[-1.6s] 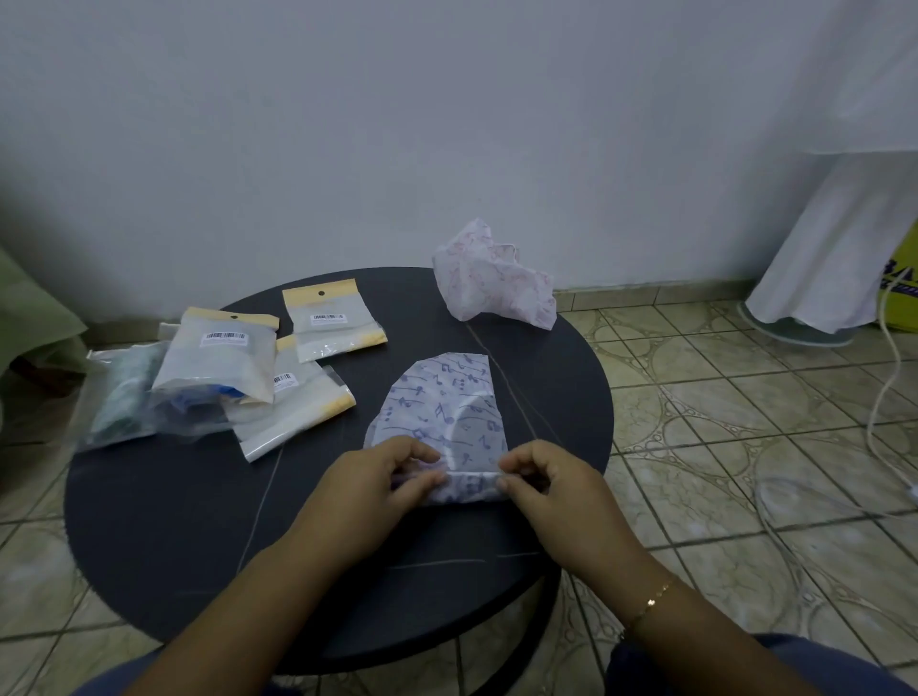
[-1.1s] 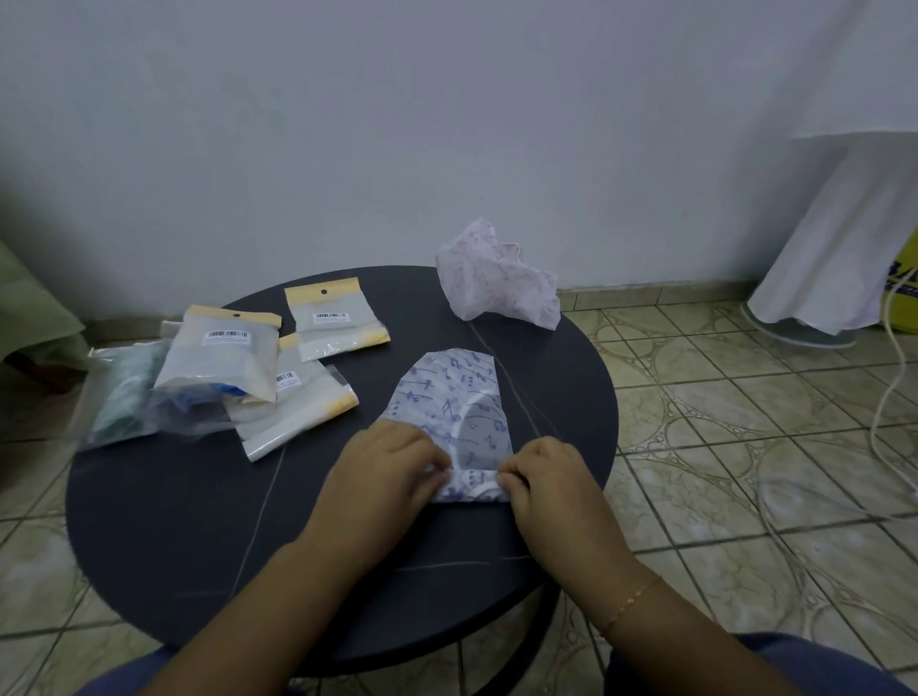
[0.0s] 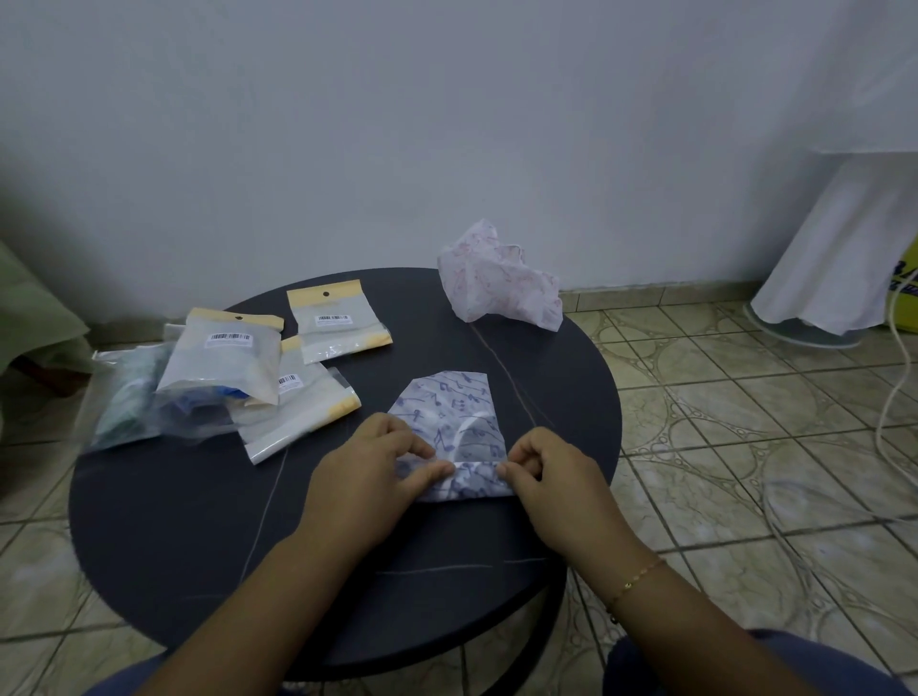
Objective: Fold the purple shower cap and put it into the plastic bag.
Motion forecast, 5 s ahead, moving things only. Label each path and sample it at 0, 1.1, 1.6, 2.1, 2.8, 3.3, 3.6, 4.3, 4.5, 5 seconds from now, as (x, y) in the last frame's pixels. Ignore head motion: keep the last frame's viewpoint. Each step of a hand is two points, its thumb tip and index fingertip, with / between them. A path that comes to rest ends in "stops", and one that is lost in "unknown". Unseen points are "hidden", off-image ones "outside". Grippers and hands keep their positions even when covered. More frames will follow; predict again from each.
purple patterned shower cap: (450, 433) (443, 440) (445, 437) (445, 432) (435, 441) (437, 441) (444, 440) (430, 448) (332, 461) (330, 467)
left hand: (454, 465)/(436, 458) (443, 465)/(421, 459) (439, 453)/(416, 445) (460, 499)/(441, 469) (426, 452)/(424, 426) (446, 487)/(426, 450) (440, 450)/(426, 447) (423, 489)/(414, 446) (420, 488)/(416, 407) (422, 466)/(412, 410)
right hand: (496, 455)/(509, 460) (484, 458)/(491, 450) (476, 438)/(495, 433) (481, 461)/(457, 446) (454, 446)/(453, 440) (461, 432)/(448, 424) (452, 457)/(443, 431) (454, 417)/(461, 398) (399, 456)/(396, 402) (406, 456)/(404, 407)

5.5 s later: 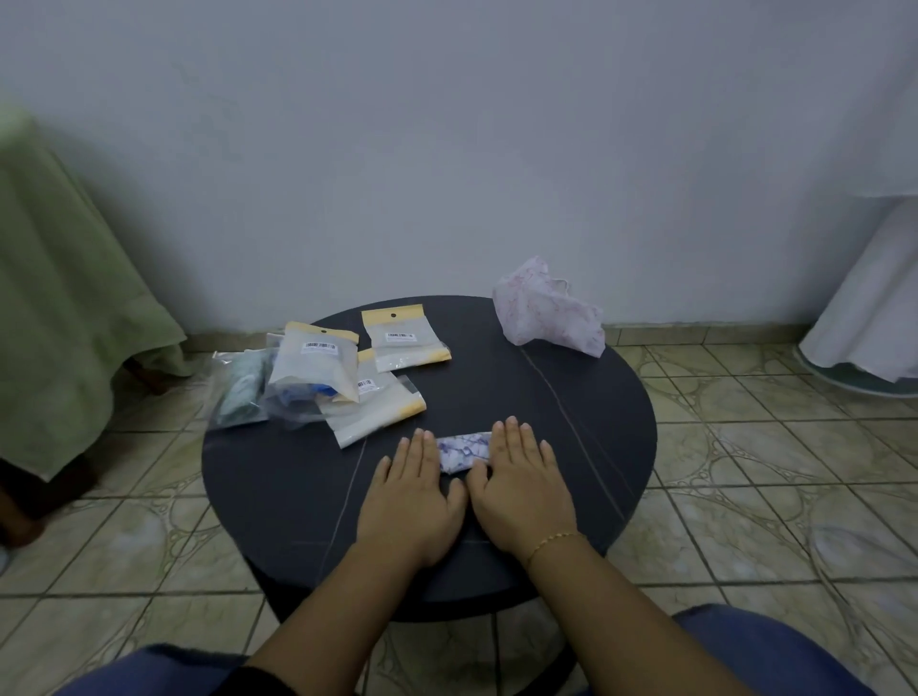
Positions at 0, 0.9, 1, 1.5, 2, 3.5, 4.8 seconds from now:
purple patterned shower cap: (462, 452) (463, 444) (468, 443) (461, 410) (472, 366) (497, 369) (567, 442)
plastic bag with yellow header: (403, 337) (403, 337) (403, 337) (403, 337) (403, 337) (505, 423) (488, 377)
left hand: (456, 469)/(426, 422) (463, 468)/(425, 424) (465, 460)/(427, 413) (475, 404)/(490, 421) (442, 342)/(430, 328) (482, 434)/(483, 439) (507, 434)/(502, 388)
right hand: (479, 456)/(500, 414) (489, 451)/(506, 416) (498, 440)/(507, 434) (466, 422)/(466, 437) (474, 393)/(469, 377) (506, 391)/(495, 385) (587, 433)/(582, 441)

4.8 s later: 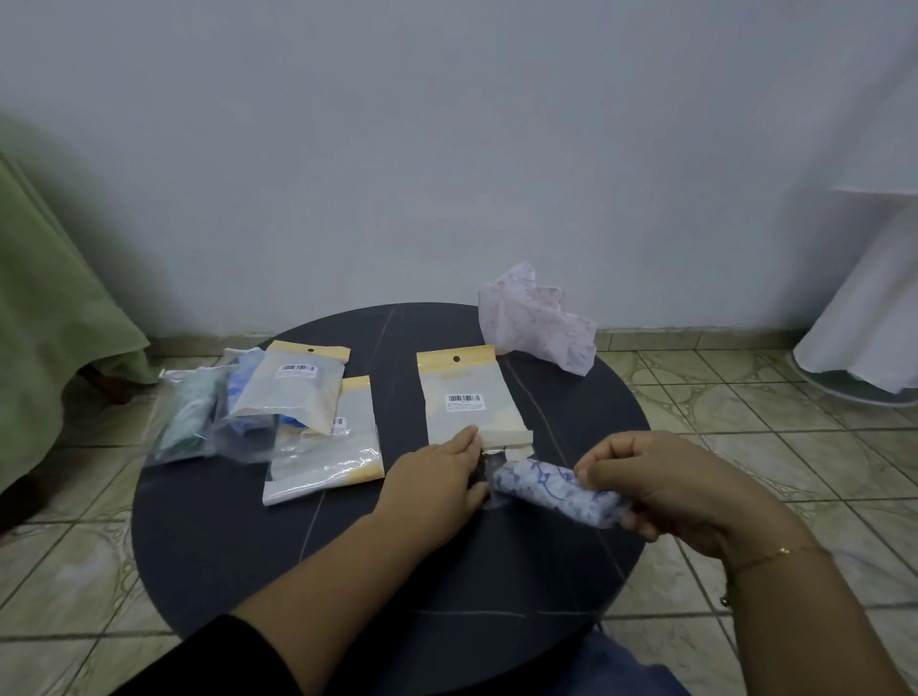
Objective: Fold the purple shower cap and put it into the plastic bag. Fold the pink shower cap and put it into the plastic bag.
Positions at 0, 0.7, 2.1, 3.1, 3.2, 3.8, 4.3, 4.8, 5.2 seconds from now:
purple patterned shower cap: (559, 491) (497, 467) hidden hidden hidden hidden hidden hidden hidden
pink shower cap: (534, 321) (534, 321) (534, 321) (524, 323) (526, 335) (503, 430) (500, 465) (500, 476) (493, 468)
plastic bag with yellow header: (469, 406) (452, 398) (387, 344) stops
left hand: (491, 472)/(486, 417) (499, 477)/(494, 410) (416, 379)/(420, 389) (470, 369)/(455, 353) (468, 355)/(449, 353) (408, 402)/(424, 408) (388, 399)/(395, 421) (370, 408)/(364, 433) (420, 442)/(435, 374)
right hand: (583, 482)/(577, 490) (504, 478)/(490, 452) (421, 384)/(410, 370) (505, 373)/(515, 338) (485, 389)/(492, 362) (610, 399)/(598, 377) (601, 406)/(589, 436) (643, 429)/(634, 445) (617, 403)/(605, 413)

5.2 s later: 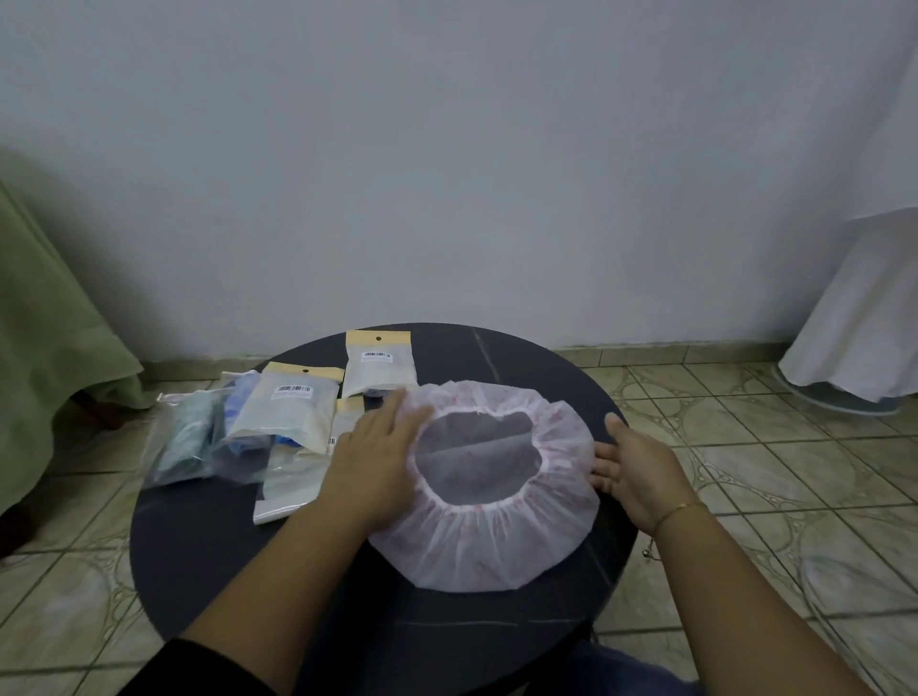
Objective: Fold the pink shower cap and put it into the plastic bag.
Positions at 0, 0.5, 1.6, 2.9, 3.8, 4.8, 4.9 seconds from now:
pink shower cap: (485, 482) (512, 485) (497, 533) (504, 544) (507, 526) (532, 504) (533, 506)
left hand: (413, 458)/(426, 391) (457, 466)/(461, 468) (398, 414)/(389, 448) (441, 422)/(467, 412) (403, 411)/(405, 420) (477, 467)/(483, 420) (475, 471)/(476, 428)
right hand: (601, 416)/(590, 426) (609, 440)/(609, 448) (603, 435)/(603, 446) (515, 405)/(526, 390) (577, 404)/(575, 428) (543, 432)/(554, 422) (533, 440)/(551, 422)

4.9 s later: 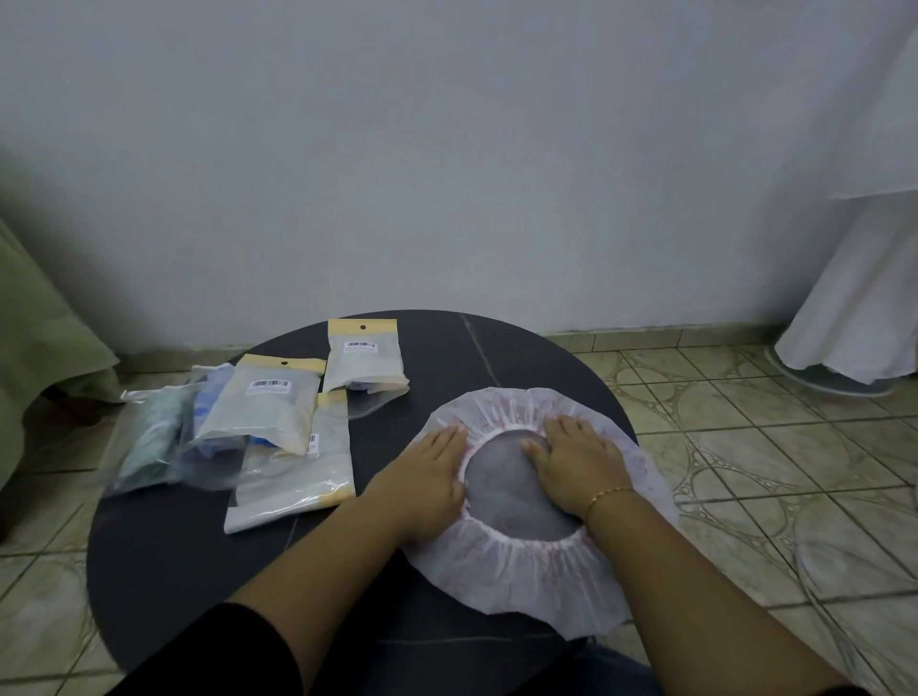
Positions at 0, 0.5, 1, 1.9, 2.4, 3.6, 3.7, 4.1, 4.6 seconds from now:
pink shower cap: (528, 505) (513, 482) (564, 492) (492, 474) (495, 472) (507, 442) (507, 444) (509, 434) (501, 455)
left hand: (465, 470)/(466, 423) (449, 493)/(443, 490) (471, 468)/(475, 425) (470, 471)/(431, 420) (394, 467)/(421, 452) (392, 513)/(425, 463) (419, 512)/(427, 480) (412, 448)/(379, 470) (400, 452)/(389, 426)
right hand: (527, 434)/(546, 414) (550, 405)/(548, 409) (557, 440)/(575, 431) (547, 440)/(568, 414) (621, 465)/(584, 442) (626, 457)/(621, 485) (628, 450)/(628, 483) (623, 431)/(633, 463) (607, 435)/(620, 455)

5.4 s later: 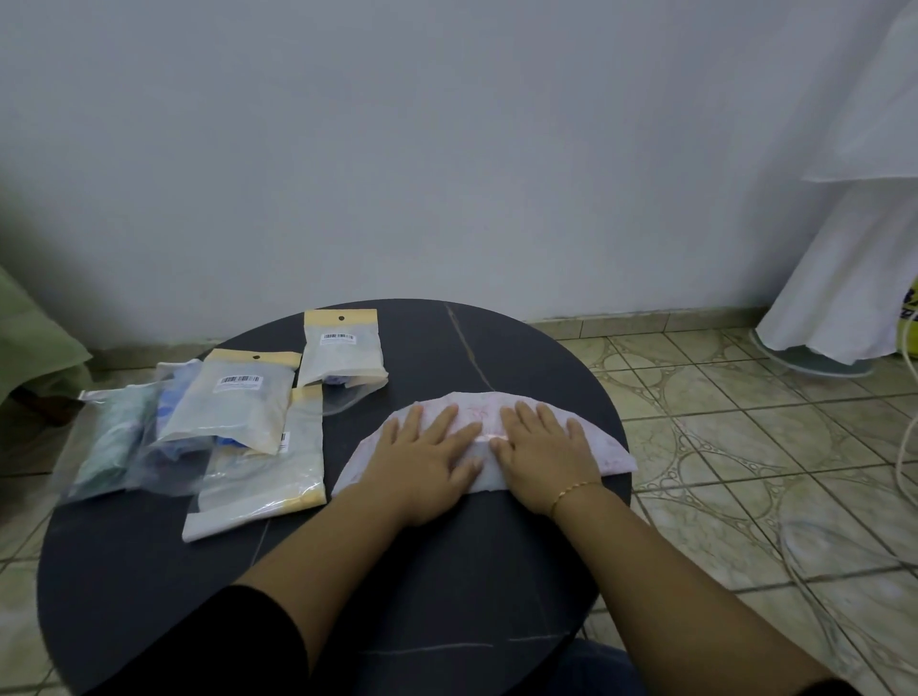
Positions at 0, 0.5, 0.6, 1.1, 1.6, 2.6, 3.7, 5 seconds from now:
pink shower cap: (485, 442) (481, 444) (482, 444) (481, 440) (489, 443) (488, 444) (450, 452) (452, 440)
left hand: (478, 456)/(479, 416) (444, 444)/(420, 404) (441, 440)/(417, 403) (471, 429)/(476, 395) (474, 442)/(463, 400) (472, 440)/(477, 405) (452, 486)/(408, 479) (477, 510)/(476, 491)
right hand: (497, 434)/(504, 399) (533, 425)/(545, 399) (540, 422)/(556, 398) (492, 415)/(488, 386) (518, 426)/(522, 396) (509, 432)/(514, 397) (468, 510)/(470, 517) (500, 497)/(505, 498)

